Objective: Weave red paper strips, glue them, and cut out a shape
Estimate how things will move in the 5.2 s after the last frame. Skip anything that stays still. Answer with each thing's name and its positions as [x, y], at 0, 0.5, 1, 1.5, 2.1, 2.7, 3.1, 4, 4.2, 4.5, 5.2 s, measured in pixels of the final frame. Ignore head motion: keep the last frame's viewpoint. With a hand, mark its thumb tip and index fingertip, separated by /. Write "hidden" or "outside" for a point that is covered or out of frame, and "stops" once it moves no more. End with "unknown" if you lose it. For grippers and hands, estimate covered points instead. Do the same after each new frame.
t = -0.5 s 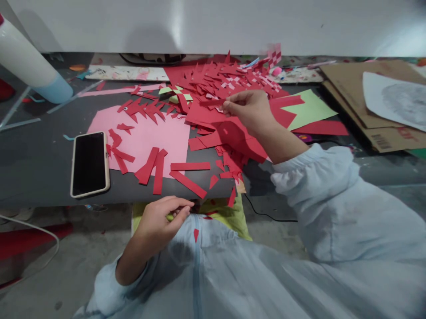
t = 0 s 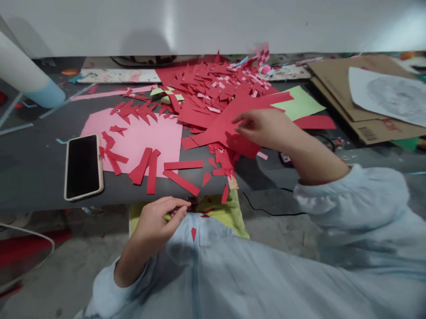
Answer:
folded red paper strip: [143, 167] [143, 167] [143, 167] [143, 167] [143, 167] [143, 167] [143, 167] [149, 165] [146, 159] [163, 186] [173, 204]
small red paper scrap: [225, 194] [225, 194] [225, 194] [221, 198] [278, 150] [242, 166] hidden hidden hidden hidden hidden
left hand: [184, 209]/[190, 208] [195, 214]/[201, 213] [193, 213]/[196, 210] [198, 220]/[202, 219] [199, 231]/[205, 230] [192, 224]/[197, 222] [154, 196]/[160, 191] [143, 177]/[143, 175] [137, 176]/[141, 170] [155, 200]/[159, 192] [167, 206]/[174, 199]
right hand: [241, 129]/[234, 125] [230, 169]/[226, 161] [238, 203]/[233, 194] [227, 197]/[222, 195] [280, 155]/[269, 151] [247, 176]/[241, 166] [201, 187]/[196, 183] [171, 186]/[165, 186] [169, 186]/[165, 185] [173, 198]/[164, 184] [180, 207]/[179, 208]

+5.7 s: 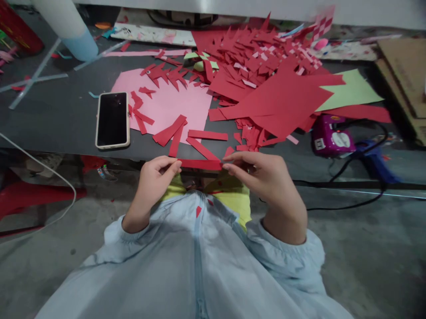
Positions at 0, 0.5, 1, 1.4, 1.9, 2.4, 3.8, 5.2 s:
folded red paper strip: [200, 165] [199, 167] [200, 166] [206, 161] [212, 156] [216, 155] [208, 168] [214, 182]
folded red paper strip: [208, 136] [208, 136] [197, 136] [274, 131] [297, 157] [283, 158] [255, 184] [248, 167]
left hand: [180, 163]/[181, 169] [182, 167]/[184, 171] [183, 167]/[185, 170] [186, 166]/[185, 161] [185, 166]/[190, 160] [189, 167]/[196, 161] [186, 172]/[192, 171] [195, 180]/[204, 181]
right hand: [226, 166]/[223, 163] [200, 138]/[203, 133] [206, 139]/[204, 140] [252, 142]/[262, 140] [268, 160]/[283, 158] [255, 160]/[268, 157] [240, 188]/[239, 188] [245, 171]/[242, 176]

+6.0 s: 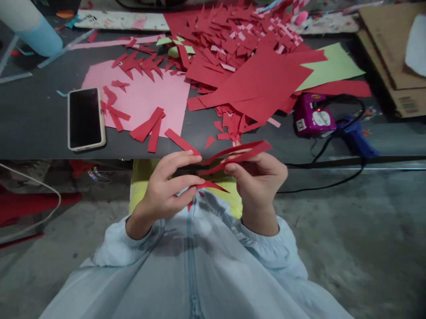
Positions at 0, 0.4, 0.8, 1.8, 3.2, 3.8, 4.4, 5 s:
folded red paper strip: [212, 185] [228, 189] [228, 186] [201, 155] [198, 164] [201, 158] [198, 155] [190, 163]
folded red paper strip: [234, 156] [219, 151] [217, 151] [249, 157] [217, 165] [264, 159] [253, 182] [234, 169]
left hand: [192, 182]/[202, 185] [200, 179]/[207, 178] [200, 177]/[204, 177] [177, 160]/[174, 158] [188, 168]/[191, 169] [185, 166]/[188, 165] stops
right hand: [223, 165]/[229, 163] [213, 156]/[220, 162] [226, 145]/[226, 149] [260, 164]/[262, 164] [220, 172]/[217, 175] [271, 169]/[283, 164] [270, 201]/[272, 198] [246, 194]/[248, 192]

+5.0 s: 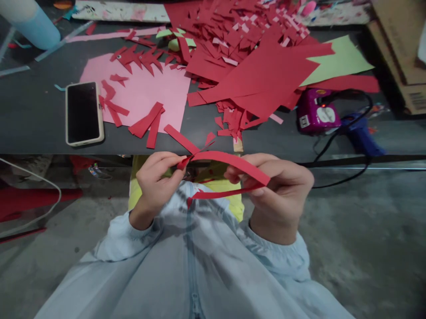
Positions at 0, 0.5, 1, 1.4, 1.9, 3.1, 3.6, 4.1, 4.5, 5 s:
folded red paper strip: [188, 159] [197, 150] [197, 150] [195, 152] [199, 147] [194, 159] [192, 161] [194, 160] [200, 158] [211, 151]
folded red paper strip: [233, 165] [231, 168] [225, 165] [222, 158] [220, 161] [222, 171] [206, 175] [207, 176] [203, 179] [188, 166]
left hand: [183, 162]/[185, 161] [181, 163]/[187, 160] [179, 164]/[187, 161] [181, 162]/[187, 158] [176, 160]/[188, 154] [176, 170]/[185, 164] [175, 171]/[186, 166] [176, 173]/[191, 172] [181, 170]/[192, 167] [192, 160]/[186, 168]
right hand: [245, 191]/[246, 189] [243, 197]/[243, 194] [234, 188]/[235, 187] [228, 183]/[226, 183] [237, 181]/[234, 190] [226, 179]/[203, 179] [208, 173]/[205, 183] [201, 171]/[207, 184] [200, 166]/[198, 182] [189, 168]/[192, 171]

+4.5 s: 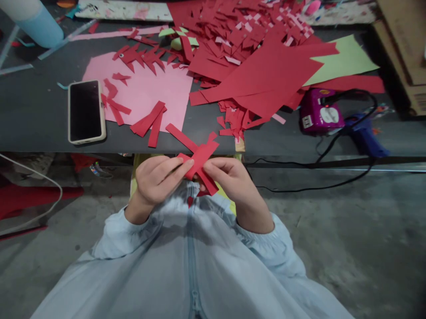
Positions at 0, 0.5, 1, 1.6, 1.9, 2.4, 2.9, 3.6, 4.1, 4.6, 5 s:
folded red paper strip: [202, 157] [213, 150] [207, 143] [211, 150] [213, 155] [215, 154] [217, 153] [213, 154] stops
folded red paper strip: [204, 178] [190, 164] [192, 167] [198, 172] [193, 175] [199, 173] [193, 172] [190, 175] [187, 181] [187, 177] [187, 171]
left hand: [183, 169]/[193, 166] [193, 159]/[188, 166] [190, 156]/[187, 158] [191, 156]/[192, 160] [192, 155]/[193, 159] [187, 155]/[196, 166] [196, 162]/[193, 165] [194, 161]/[190, 158] [194, 163]/[186, 150] [192, 159]/[186, 152] [187, 160]/[184, 158]
right hand: [202, 165]/[199, 181] [191, 167]/[194, 170] [189, 176]/[196, 179] [204, 164]/[198, 155] [209, 155]/[205, 154] [209, 152]/[203, 153] [214, 147]/[208, 147] [208, 148]/[204, 148] [195, 154]/[194, 160] [194, 152]/[194, 159] [191, 154]/[191, 161]

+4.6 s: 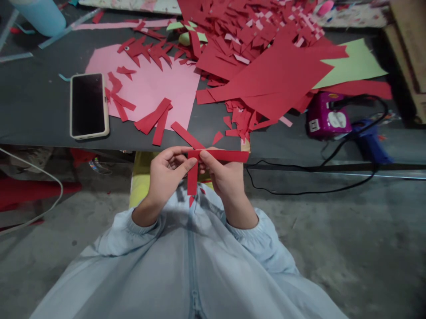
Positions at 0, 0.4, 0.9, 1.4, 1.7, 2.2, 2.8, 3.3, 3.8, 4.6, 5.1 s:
folded red paper strip: [218, 156] [216, 155] [181, 150] [149, 165] [151, 167] [163, 165] [194, 163] [195, 149] [207, 140] [212, 143] [213, 152]
folded red paper strip: [192, 177] [192, 171] [168, 171] [131, 180] [133, 180] [142, 177] [171, 175] [184, 168] [190, 167] [189, 166] hidden
folded red paper strip: [152, 116] [152, 116] [152, 116] [152, 116] [151, 128] [170, 123] [215, 145] [246, 164] [253, 167] [241, 157] [278, 152]
left hand: [198, 159]/[191, 152] [193, 160]/[189, 158] [162, 160]/[159, 162] [132, 173]/[129, 176] [133, 173]/[131, 176] [141, 170]/[140, 173] [172, 167]/[172, 169] [178, 158]/[179, 157] [184, 155]/[181, 152] [184, 155]/[185, 156] [186, 163]/[191, 163]
right hand: [201, 151]/[200, 158] [197, 153]/[196, 160] [194, 126]/[185, 137] [160, 123]/[148, 125] [158, 122]/[155, 129] [180, 121]/[177, 131] [227, 157]/[225, 163] [265, 186]/[245, 173] [255, 166]/[255, 168] [244, 160]/[246, 164] [280, 155]/[291, 157]

